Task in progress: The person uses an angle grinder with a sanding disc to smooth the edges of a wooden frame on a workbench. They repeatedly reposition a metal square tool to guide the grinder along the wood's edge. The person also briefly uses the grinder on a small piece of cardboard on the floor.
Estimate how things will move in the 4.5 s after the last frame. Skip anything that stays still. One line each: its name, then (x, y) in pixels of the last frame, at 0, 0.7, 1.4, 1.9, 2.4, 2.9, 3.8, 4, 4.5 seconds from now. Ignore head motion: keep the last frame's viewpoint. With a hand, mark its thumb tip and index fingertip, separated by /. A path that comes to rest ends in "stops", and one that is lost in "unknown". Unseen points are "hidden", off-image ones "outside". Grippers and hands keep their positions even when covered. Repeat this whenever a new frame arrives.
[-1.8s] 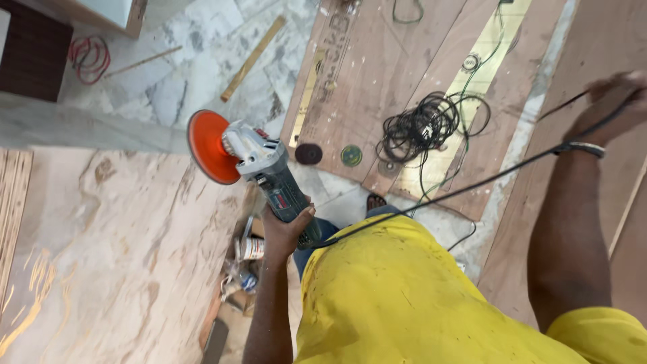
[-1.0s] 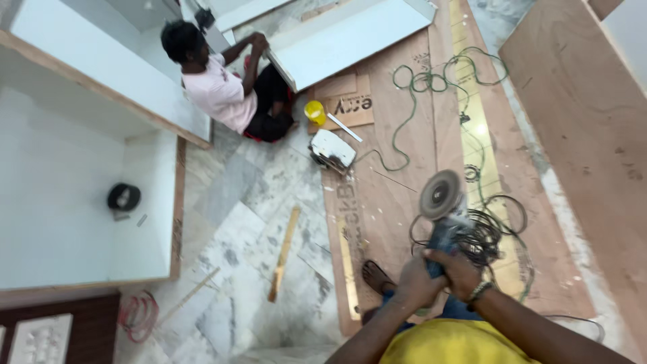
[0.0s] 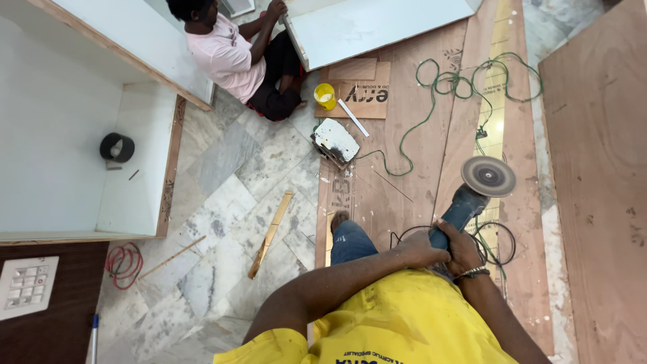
blue angle grinder with sanding disc: (464, 207) (446, 198) (412, 260) (415, 249) (404, 255) (393, 274) (399, 237) (408, 226) (421, 250)
left hand: (447, 259)/(434, 255) (438, 235)/(417, 227) (392, 284)/(385, 276) (401, 274)/(403, 280) (391, 282)/(390, 289) (383, 298)/(382, 310) (369, 234)/(364, 231) (358, 234)/(355, 231) (383, 268)/(380, 291)
right hand: (442, 221)/(437, 224) (431, 194)/(431, 203) (397, 258)/(399, 262) (400, 247)/(401, 249) (390, 252)/(398, 247) (378, 274)/(382, 278) (408, 220)/(418, 225) (405, 222)/(415, 225) (383, 279)/(398, 277)

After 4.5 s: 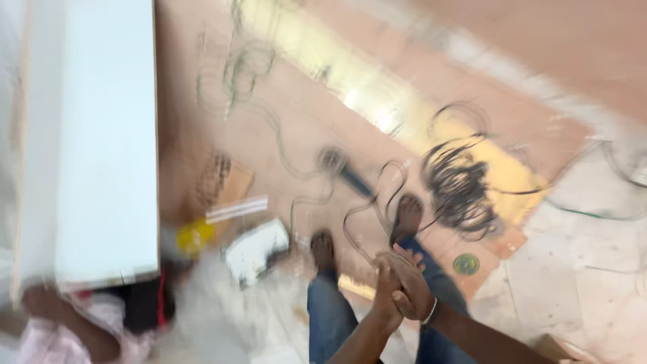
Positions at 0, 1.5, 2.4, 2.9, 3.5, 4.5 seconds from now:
left hand: (379, 266)/(406, 257) outside outside outside/(399, 344) outside/(438, 363) outside
right hand: (393, 284)/(384, 254) outside outside outside outside outside

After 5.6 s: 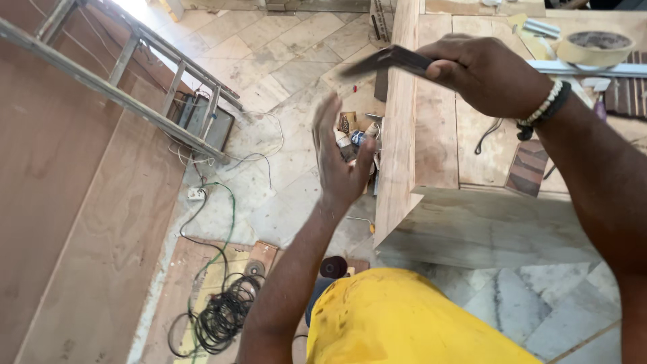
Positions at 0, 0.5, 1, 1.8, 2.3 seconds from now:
black metal try square: (394, 59) (376, 135) (377, 134) (386, 119) (386, 112)
left hand: (373, 142)/(338, 104) (373, 142)/(364, 130) (375, 143)/(365, 130) (389, 126)/(385, 113) (388, 120)/(384, 104)
right hand: (422, 73)/(415, 61) (395, 142)/(394, 127) (408, 145)/(401, 123) (417, 128)/(411, 110) (426, 145)/(446, 108)

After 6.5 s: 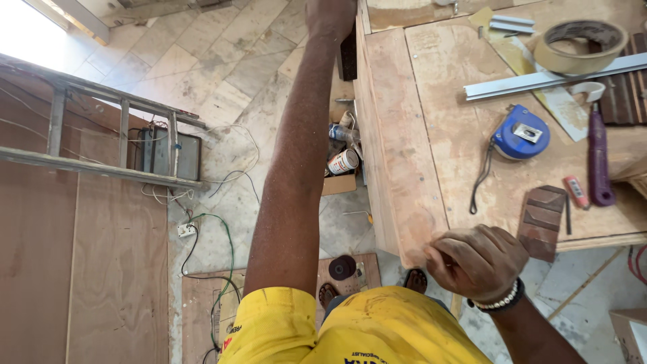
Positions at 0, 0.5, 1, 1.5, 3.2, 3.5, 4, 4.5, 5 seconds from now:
black metal try square: (348, 56) (349, 36) (349, 36) (349, 36) (353, 18) (361, 82) (321, 75) (240, 54) (240, 127)
left hand: outside (380, 109)/(369, 98) (394, 286)/(393, 231) (287, 318)/(305, 306) (293, 48)/(302, 43) (297, 64)/(305, 56) (289, 74)/(301, 60) (236, 121)/(255, 128) (185, 28)/(209, 48)
right hand: (429, 240)/(440, 244) (430, 240)/(442, 245) (425, 254)/(434, 244) (358, 240)/(373, 206) (258, 137)/(300, 126) outside outside (245, 6)/(263, 29) (273, 98)/(268, 124)

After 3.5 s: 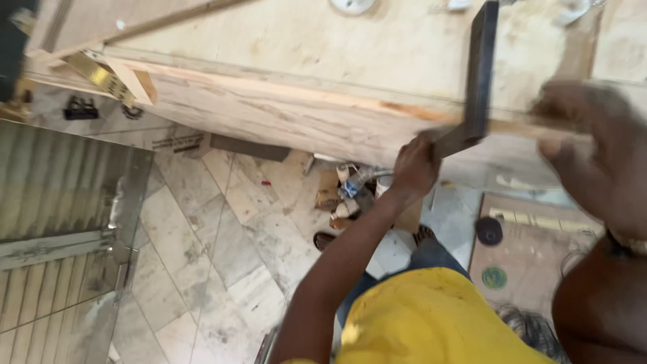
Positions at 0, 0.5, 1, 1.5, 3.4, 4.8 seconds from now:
black metal try square: (477, 106) (533, 125) (555, 175) (580, 220) hidden outside
left hand: (437, 149)/(433, 138) (451, 160)/(447, 142) (416, 241)/(416, 229) (382, 228)/(397, 218) (249, 109)/(273, 62) (447, 159)/(478, 105)
right hand: (533, 138)/(555, 91) (502, 77)/(529, 74) (555, 138)/(583, 135) (593, 172)/(611, 190) (625, 126)/outside outside

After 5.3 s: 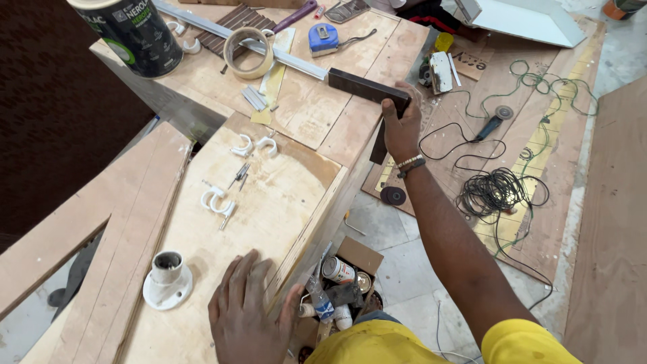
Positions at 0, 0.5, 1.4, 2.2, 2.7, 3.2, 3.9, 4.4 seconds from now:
black metal try square: (376, 94) (371, 91) (371, 93) (375, 94) (373, 94) (374, 94) (390, 103) (396, 99)
right hand: (382, 100)/(391, 93) (379, 98)/(387, 93) (376, 103)/(390, 86) (380, 104)/(392, 88) (379, 103)/(391, 87) (379, 102)/(393, 86) (373, 145)/(371, 147) (386, 143)/(382, 147)

